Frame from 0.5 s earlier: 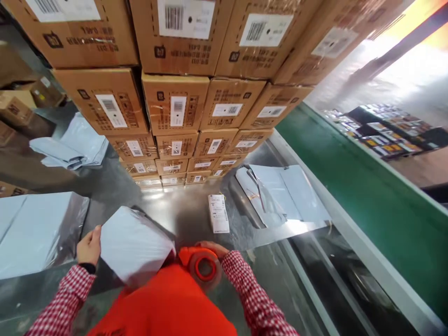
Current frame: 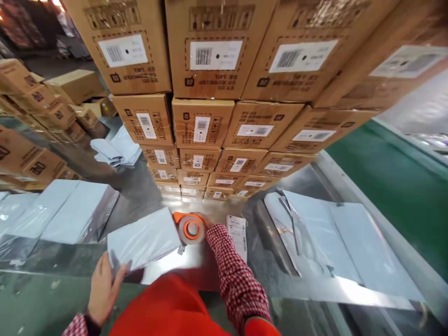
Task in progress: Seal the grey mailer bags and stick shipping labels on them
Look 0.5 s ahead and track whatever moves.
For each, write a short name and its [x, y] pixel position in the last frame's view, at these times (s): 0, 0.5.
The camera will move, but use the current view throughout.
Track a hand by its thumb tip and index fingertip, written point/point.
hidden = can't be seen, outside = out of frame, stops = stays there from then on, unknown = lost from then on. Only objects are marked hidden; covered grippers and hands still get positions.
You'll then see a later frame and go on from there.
left hand: [126, 259]/[120, 248] [172, 243]/[174, 226]

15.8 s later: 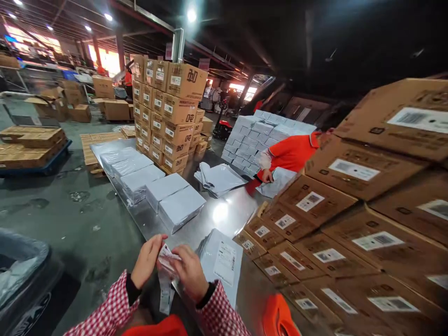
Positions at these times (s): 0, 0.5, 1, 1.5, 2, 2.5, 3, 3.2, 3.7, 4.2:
strip of shipping labels: [166, 266] [155, 225] [151, 228] [159, 233] [163, 230] [164, 232] [160, 228] [153, 213] [150, 211] [149, 202]
grey mailer parcel: [182, 207] [182, 207] [182, 207] [182, 207] [182, 207] [182, 207] [182, 207] [185, 200] [211, 211] [211, 217]
white shipping label: hidden hidden [185, 197] [188, 193] [186, 198] [183, 201] [183, 202] [188, 195] [216, 209] [216, 212]
right hand: [170, 258]/[166, 256] [167, 209]/[165, 214] [187, 196]/[193, 193] [191, 192]/[197, 189] [187, 202]/[193, 195] [186, 200]/[190, 194] [186, 198]/[191, 195] [169, 200]/[178, 194] [195, 213]/[202, 206] [166, 205]/[166, 205]

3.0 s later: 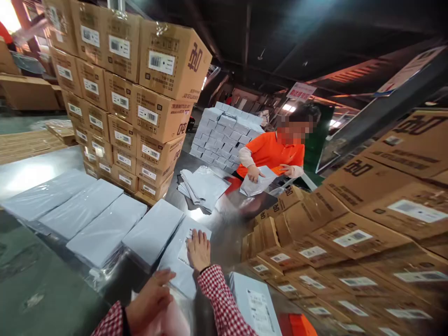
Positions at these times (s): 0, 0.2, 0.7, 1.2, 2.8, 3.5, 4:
strip of shipping labels: [168, 317] [150, 297] [141, 288] [151, 325] [146, 325] [144, 313] outside
grey mailer parcel: [183, 256] [188, 245] [223, 249] [226, 259] stops
grey mailer parcel: [153, 231] [153, 231] [157, 227] [166, 257] stops
white shipping label: [187, 249] [193, 241] [229, 245] [232, 251] stops
left hand: [170, 289]/[169, 296] [146, 258]/[145, 268] [143, 244]/[142, 250] [148, 285]/[155, 290] [159, 300]/[158, 300] [142, 283]/[153, 277] outside
right hand: [187, 240]/[190, 229] [166, 254]/[174, 236] [204, 257]/[208, 240] [175, 291]/[167, 273] [176, 240]/[181, 231] [171, 255]/[163, 253] outside

